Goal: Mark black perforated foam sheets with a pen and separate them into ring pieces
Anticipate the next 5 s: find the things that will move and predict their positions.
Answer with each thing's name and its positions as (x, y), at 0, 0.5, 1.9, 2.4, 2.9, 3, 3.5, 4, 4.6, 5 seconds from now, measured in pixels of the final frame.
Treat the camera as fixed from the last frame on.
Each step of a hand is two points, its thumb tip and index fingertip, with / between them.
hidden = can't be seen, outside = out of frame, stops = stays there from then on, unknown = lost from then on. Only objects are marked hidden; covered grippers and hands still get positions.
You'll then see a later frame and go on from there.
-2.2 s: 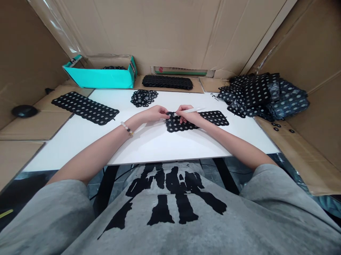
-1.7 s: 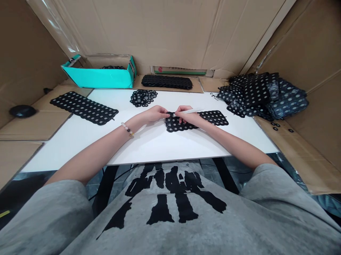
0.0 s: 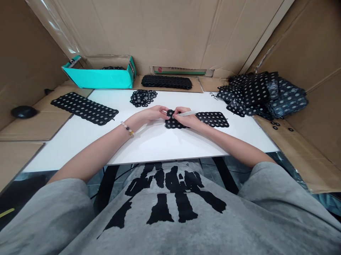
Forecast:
white pen: (187, 113) (190, 110) (188, 113) (186, 114) (192, 108) (194, 106) (192, 108) (190, 110) stops
left hand: (172, 122)/(172, 117) (169, 123)/(164, 121) (169, 121)/(170, 117) (170, 121)/(171, 117) (170, 119)/(170, 115) (171, 119)/(169, 116) (172, 120)/(167, 119) (173, 119)/(168, 118) stops
right hand: (174, 115)/(176, 118) (175, 113)/(178, 116) (175, 114)/(177, 117) (174, 116)/(176, 118) (175, 111)/(178, 114) (176, 108)/(180, 111) (174, 110)/(179, 112) (175, 114)/(179, 115) (175, 114)/(177, 117) (175, 116)/(178, 119)

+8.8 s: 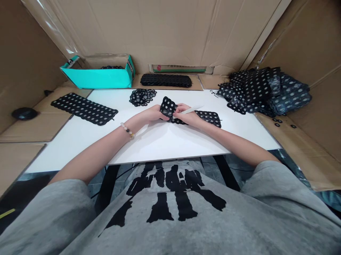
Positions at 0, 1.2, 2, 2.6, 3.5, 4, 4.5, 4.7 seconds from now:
black perforated foam sheet: (187, 118) (185, 119) (183, 118) (182, 118) (182, 116) (181, 117) (179, 108) (180, 112)
white pen: (188, 110) (191, 107) (187, 111) (188, 109) (186, 113) (193, 104) (197, 104) (197, 104)
left hand: (170, 120)/(170, 116) (173, 118)/(170, 116) (173, 116)/(170, 114) (169, 121)/(168, 116) (170, 119)/(169, 114) (166, 104)/(162, 106) (173, 107)/(170, 108) (177, 112)/(173, 111)
right hand: (174, 114)/(177, 117) (174, 110)/(180, 112) (175, 111)/(178, 115) (173, 113)/(177, 117) (173, 114)/(176, 117) (175, 106)/(182, 108) (182, 101)/(185, 100) (181, 100)/(184, 101)

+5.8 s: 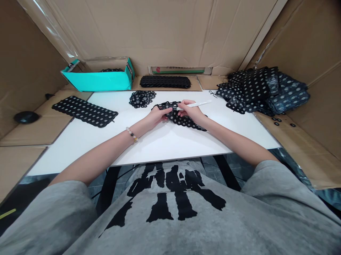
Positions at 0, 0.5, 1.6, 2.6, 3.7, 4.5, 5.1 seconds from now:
white pen: (194, 105) (191, 108) (190, 110) (194, 105) (192, 107) (186, 112) (195, 104)
left hand: (175, 110)/(171, 110) (175, 111)/(169, 112) (174, 114)/(168, 113) (174, 112)/(169, 111) (172, 116)/(167, 114) (174, 114)/(168, 112) (175, 116)/(172, 109)
right hand: (174, 104)/(181, 108) (174, 107)/(178, 111) (174, 110)/(179, 114) (176, 107)/(181, 110) (176, 108)/(179, 112) (173, 111)/(177, 115) (176, 100)/(182, 104)

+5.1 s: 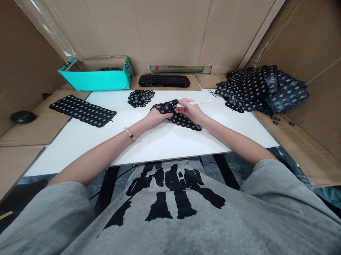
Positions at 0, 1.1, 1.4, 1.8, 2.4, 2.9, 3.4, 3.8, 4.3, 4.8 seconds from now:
black perforated foam sheet: (175, 115) (173, 114) (174, 114) (175, 113) (172, 115) (171, 115) (171, 112) (171, 114) stops
white pen: (194, 103) (189, 111) (190, 108) (195, 103) (186, 111) (185, 110) (191, 103) (189, 104) (190, 106) (187, 111)
left hand: (174, 115)/(171, 108) (171, 113)/(165, 113) (172, 115)/(165, 115) (170, 114)/(161, 116) (169, 113)/(162, 115) (169, 109)/(161, 113) (171, 106)/(167, 107) (170, 112)/(166, 111) stops
right hand: (175, 99)/(180, 103) (174, 107)/(178, 112) (174, 107)/(178, 112) (176, 102)/(179, 106) (172, 113)/(172, 113) (171, 112)/(172, 114) (177, 103)/(179, 104) (174, 104)/(179, 106) (175, 107)/(178, 109) (174, 111)/(175, 113)

